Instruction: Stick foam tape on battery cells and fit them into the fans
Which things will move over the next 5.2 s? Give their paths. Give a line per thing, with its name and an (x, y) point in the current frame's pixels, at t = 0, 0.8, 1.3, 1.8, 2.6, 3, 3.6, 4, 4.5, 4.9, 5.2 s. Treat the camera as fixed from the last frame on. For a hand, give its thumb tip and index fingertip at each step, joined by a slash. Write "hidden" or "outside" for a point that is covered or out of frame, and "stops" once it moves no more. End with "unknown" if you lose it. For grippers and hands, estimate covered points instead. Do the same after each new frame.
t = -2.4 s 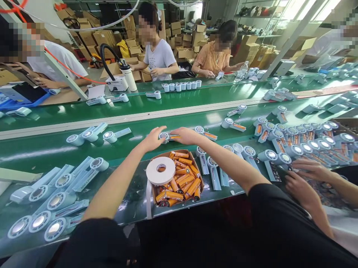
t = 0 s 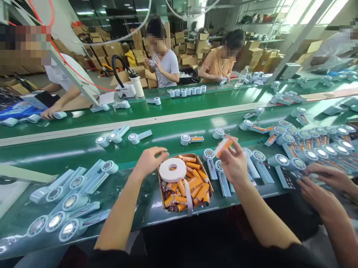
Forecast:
white foam tape roll: (172, 169) (172, 169) (172, 169) (172, 169) (171, 169) (146, 179) (158, 189) (164, 185) (174, 185) stops
light blue fan: (138, 137) (169, 142) (170, 143) (167, 146) (180, 146) stops
light blue fan: (105, 173) (105, 173) (105, 173) (105, 173) (105, 173) (105, 173) (105, 173) (105, 173) (105, 173) (126, 161) (131, 157)
orange battery cell: (224, 147) (174, 135) (173, 140) (177, 143) (187, 149) stops
orange battery cell: hidden hidden hidden hidden hidden hidden (190, 190) (181, 191) (220, 149) (234, 166) (232, 162)
left hand: (165, 157)/(165, 151) (166, 147)/(165, 143) (173, 147)/(172, 143) (175, 139)/(171, 140) (172, 182)/(174, 169) (148, 196)/(147, 180) (150, 204)/(165, 191) (156, 201)/(168, 188) (144, 178)/(148, 169) (126, 164)/(122, 158) (131, 163)/(133, 158)
right hand: (224, 144)/(229, 136) (171, 138)/(170, 134) (175, 143)/(172, 139) (177, 147)/(174, 145) (183, 189)/(187, 189) (174, 201)/(177, 193) (182, 190)/(186, 172) (177, 193)/(176, 180) (217, 146)/(226, 132) (233, 166)/(238, 155) (232, 162)/(235, 153)

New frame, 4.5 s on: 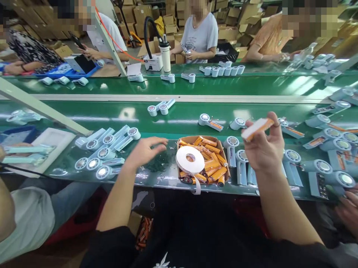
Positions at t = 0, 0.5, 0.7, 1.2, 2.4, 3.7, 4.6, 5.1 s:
white foam tape roll: (190, 159) (190, 159) (190, 159) (190, 159) (178, 154) (196, 158) (197, 153) (197, 154)
light blue fan: (129, 137) (146, 130) (152, 127) hidden (209, 121) stops
orange battery cell: (258, 130) (266, 154) (266, 152) (197, 116) (231, 117) stops
orange battery cell: hidden hidden hidden hidden hidden (273, 117) (210, 170) (220, 185)
left hand: (163, 147)/(167, 140) (147, 133)/(143, 127) (151, 133)/(152, 129) unknown
right hand: (252, 128)/(267, 115) (262, 154)/(270, 145) (261, 150)/(266, 142) (192, 121)/(192, 114) (200, 139)/(198, 137) (247, 125)/(239, 117) (212, 166)/(208, 154) (216, 172)/(207, 160)

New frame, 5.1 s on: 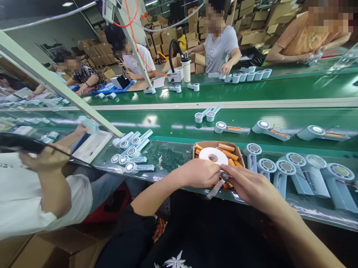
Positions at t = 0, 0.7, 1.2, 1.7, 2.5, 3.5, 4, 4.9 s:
white foam tape roll: (213, 158) (219, 155) (212, 157) (212, 157) (214, 157) (195, 146) (196, 151) (214, 158)
light blue fan: (201, 116) (201, 116) (206, 112) (197, 127) (232, 124) stops
orange battery cell: (225, 176) (227, 172) (263, 156) (202, 123) (233, 123) stops
orange battery cell: hidden hidden hidden hidden hidden (234, 134) (221, 142) (296, 113)
left hand: (220, 173)/(213, 176) (228, 158)/(216, 163) (204, 119)/(203, 117) (194, 125)/(195, 126) (206, 158)/(213, 149) (191, 158)/(199, 148) (183, 159)/(199, 155) (212, 172)/(220, 162)
right hand: (230, 175)/(220, 161) (224, 181)/(217, 175) (260, 156)/(255, 150) (200, 123)/(200, 119) (226, 149)/(226, 151) (229, 144)/(227, 133) (214, 151)/(213, 145) (295, 115)/(300, 108)

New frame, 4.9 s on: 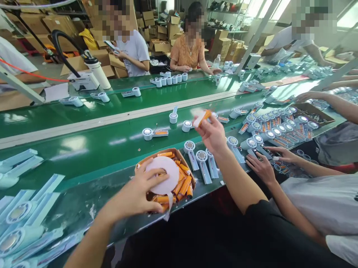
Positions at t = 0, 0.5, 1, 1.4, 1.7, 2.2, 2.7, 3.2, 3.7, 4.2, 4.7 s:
white foam tape roll: (162, 175) (169, 168) (169, 168) (169, 168) (169, 168) (169, 168) (168, 168) (108, 178) (133, 191) (143, 193) (168, 189)
light blue fan: (174, 116) (179, 109) (158, 131) (138, 151) (140, 150) (141, 148) (147, 136) stops
orange battery cell: (202, 118) (213, 124) (146, 135) (139, 145) (142, 148) (146, 140) (151, 130) stops
orange battery cell: hidden hidden hidden hidden hidden hidden hidden hidden (166, 157) (156, 177) (203, 113)
left hand: (164, 195)/(168, 177) (184, 121)/(179, 116) unknown
right hand: (203, 117)/(204, 110) (213, 135)/(221, 132) (148, 138)/(145, 128) (144, 146)/(138, 142) (147, 149)/(141, 144) (146, 153)/(147, 150) (192, 164)/(191, 167) (173, 239)/(170, 228) (165, 161)/(161, 158) (159, 175)/(158, 179) (193, 124)/(194, 120)

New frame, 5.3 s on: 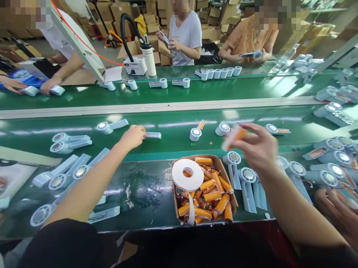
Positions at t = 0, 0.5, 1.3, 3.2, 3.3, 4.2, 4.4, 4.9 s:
white foam tape roll: (187, 173) (187, 173) (183, 172) (196, 182) (196, 182) (197, 178) (179, 170) (180, 182)
light blue fan: (147, 135) (164, 139) (203, 141) stops
light blue fan: (109, 127) (109, 127) (109, 127) (154, 139) (155, 139) (165, 138) stops
orange battery cell: (235, 137) (171, 138) (212, 142) stops
orange battery cell: hidden hidden hidden (164, 125) (158, 131) (184, 153) stops
left hand: (147, 139)/(144, 138) (164, 134)/(165, 138) (180, 188)/(187, 175) (153, 141)/(151, 142) (153, 139)/(151, 140) (190, 196)/(201, 184) (175, 187)/(184, 176) (176, 196)/(184, 187)
right hand: (224, 141)/(231, 129) (170, 141)/(168, 137) (203, 162)/(200, 159) (162, 132)/(164, 124) (156, 135)/(157, 130) (202, 211)/(212, 212) (202, 261)/(208, 261) (215, 161)/(210, 152)

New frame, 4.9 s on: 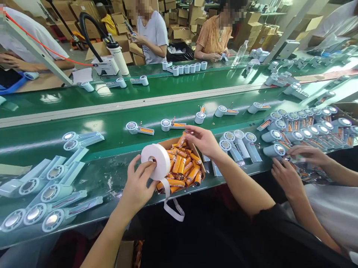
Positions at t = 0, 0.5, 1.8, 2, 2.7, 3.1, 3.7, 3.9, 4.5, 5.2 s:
white foam tape roll: (156, 162) (156, 163) (165, 162) (165, 162) (165, 162) (165, 167) (156, 162) (162, 169) (159, 161) (158, 161)
light blue fan: (80, 143) (80, 143) (119, 136) (120, 138) (129, 133) stops
light blue fan: (77, 136) (77, 136) (77, 136) (77, 136) (77, 136) (77, 136) (77, 136) (77, 136) (77, 136) (121, 130)
orange battery cell: (182, 139) (175, 153) (136, 118) (124, 130) (139, 133) stops
orange battery cell: hidden hidden hidden hidden hidden hidden hidden (197, 141) (181, 150) (158, 110)
left hand: (153, 175)/(157, 164) (145, 178)/(162, 168) (117, 143)/(121, 145) (119, 140)/(122, 141) (145, 156)/(149, 145) (160, 180)/(165, 171) (150, 177)/(158, 164) (152, 182)/(165, 171) (154, 176)/(167, 166) (121, 135)/(123, 134)
right hand: (182, 138)/(179, 132) (172, 149)/(161, 147) (139, 123)/(139, 115) (126, 134)/(124, 130) (167, 149)/(171, 153) (176, 181)/(177, 175) (194, 156)/(194, 155) (200, 144)/(198, 144) (179, 153)/(180, 150) (155, 111)/(157, 99)

